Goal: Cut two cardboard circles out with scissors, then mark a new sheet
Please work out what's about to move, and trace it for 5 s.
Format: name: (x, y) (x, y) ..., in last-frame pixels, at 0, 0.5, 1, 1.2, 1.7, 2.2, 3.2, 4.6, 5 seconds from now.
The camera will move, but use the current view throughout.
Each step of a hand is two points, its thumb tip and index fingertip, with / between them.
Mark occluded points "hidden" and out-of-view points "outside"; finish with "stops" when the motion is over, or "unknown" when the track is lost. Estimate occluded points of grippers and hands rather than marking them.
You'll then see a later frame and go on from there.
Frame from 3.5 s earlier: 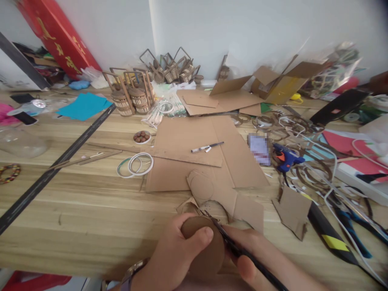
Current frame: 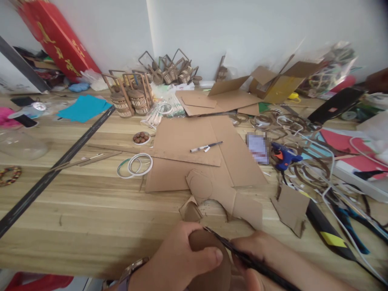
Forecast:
black scissors: (246, 257) (245, 258) (247, 260) (247, 261) (248, 262) (250, 264) (248, 263) (232, 210) (242, 202)
cardboard circle: (210, 260) (211, 261) (212, 262) (212, 262) (214, 264) (216, 266) (216, 265) (203, 207) (149, 191)
ragged cardboard scrap: (190, 210) (191, 211) (192, 212) (191, 212) (192, 212) (192, 212) (192, 212) (198, 251) (198, 251)
left hand: (221, 254)/(223, 248) (223, 259)/(227, 249) (225, 266)/(233, 252) (223, 266)/(232, 252) (225, 269)/(227, 259) (226, 273)/(223, 265) (225, 276)/(224, 268) (203, 211)/(205, 204) (147, 189)/(142, 179)

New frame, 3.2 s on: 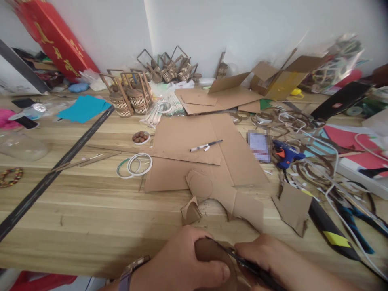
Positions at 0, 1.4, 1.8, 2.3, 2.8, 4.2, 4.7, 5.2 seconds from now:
black scissors: (247, 264) (231, 210) (242, 201) (223, 193) (221, 190) (236, 194) (225, 193) (223, 196)
cardboard circle: (215, 265) (202, 207) (149, 191) (134, 191) stops
cardboard piece with traced circle: (202, 186) (202, 186) (202, 186) (202, 186) (202, 186) (187, 173) (192, 186) (193, 189)
ragged cardboard scrap: (191, 212) (197, 251) (197, 251) (194, 215) (189, 218) stops
left hand: (224, 276)/(223, 269) (202, 211)/(204, 204) (146, 189)/(142, 179) (191, 224)/(187, 235) (157, 173)/(149, 187) (174, 169)/(181, 169) (184, 181)/(189, 175) (192, 187)/(193, 184)
right hand: (231, 286)/outside (207, 201)/(217, 211) (222, 194)/(231, 194) (225, 199)/(221, 188) (224, 195)/(217, 185) (229, 199)/(228, 185) (219, 200)/(210, 196) unknown

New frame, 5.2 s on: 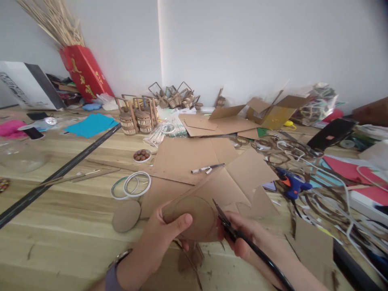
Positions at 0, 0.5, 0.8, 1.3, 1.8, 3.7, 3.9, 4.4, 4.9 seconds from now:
black scissors: (230, 228) (227, 231) (227, 233) (227, 234) (231, 240) (235, 239) (231, 235) (230, 229) (224, 233)
cardboard piece with traced circle: (195, 217) (193, 218) (194, 222) (195, 226) (199, 233) (208, 251) (198, 231) (198, 225) (194, 231)
notched cardboard sheet: hidden hidden hidden hidden hidden (265, 200) (233, 206) stops
left hand: (195, 214)/(194, 211) (190, 209)/(189, 206) (193, 214)/(191, 213) (195, 219)/(192, 223) (200, 226)/(196, 229) (209, 242)/(205, 230) (194, 225)/(190, 209) (202, 226)/(206, 215) (201, 221)/(200, 203)

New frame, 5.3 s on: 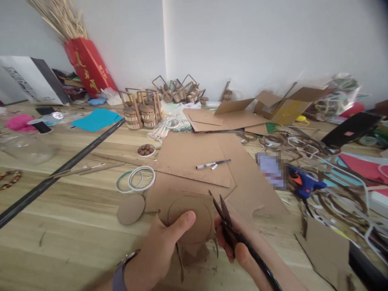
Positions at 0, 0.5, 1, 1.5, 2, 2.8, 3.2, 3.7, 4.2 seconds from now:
black scissors: (231, 233) (226, 238) stops
cardboard piece with traced circle: (190, 220) (192, 224) (193, 225) (193, 225) (193, 227) (194, 230) stops
left hand: (192, 209)/(190, 192) (195, 209)/(199, 202) (198, 213)/(195, 199) (197, 210)/(194, 196) (199, 211)/(192, 194) (197, 212)/(191, 197) (197, 214)/(192, 200) (199, 214)/(194, 198) (200, 214)/(194, 196)
right hand: (238, 249)/(216, 238) (230, 262)/(210, 251) (230, 271)/(208, 245) (232, 253)/(214, 262) (226, 249)/(214, 262) (232, 257)/(223, 269) (229, 250)/(224, 271) (228, 246)/(223, 269) (224, 249)/(223, 268)

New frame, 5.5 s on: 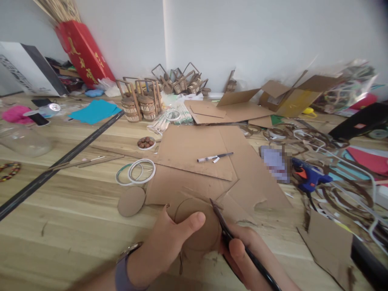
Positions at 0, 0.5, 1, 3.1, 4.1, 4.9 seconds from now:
left hand: (202, 209)/(193, 191) (203, 209)/(193, 191) (197, 202)/(192, 188) (202, 206)/(194, 190) (205, 209)/(204, 199) (206, 212)/(205, 201)

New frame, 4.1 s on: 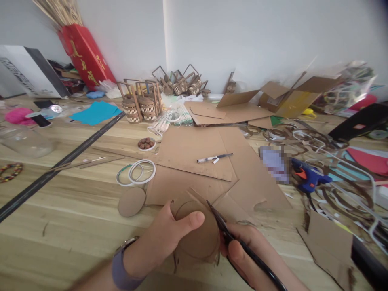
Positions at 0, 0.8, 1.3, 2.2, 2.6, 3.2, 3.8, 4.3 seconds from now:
cardboard piece with traced circle: (196, 229) (196, 230) (197, 230) (197, 231) (199, 233) (199, 236) (199, 236) (199, 233)
left hand: (205, 209)/(204, 199) (205, 211)/(205, 201) (204, 211)/(201, 201) (205, 214)/(203, 203) (211, 219)/(211, 210) (213, 222)/(212, 208) (212, 222)/(209, 211) (209, 215)/(203, 204)
right hand: (229, 246)/(232, 258) (232, 248)/(236, 260) (229, 245)/(235, 260) (224, 247)/(239, 261) (233, 253)/(225, 242) (232, 249)/(232, 260) (231, 248)/(236, 261) (226, 246)/(235, 255)

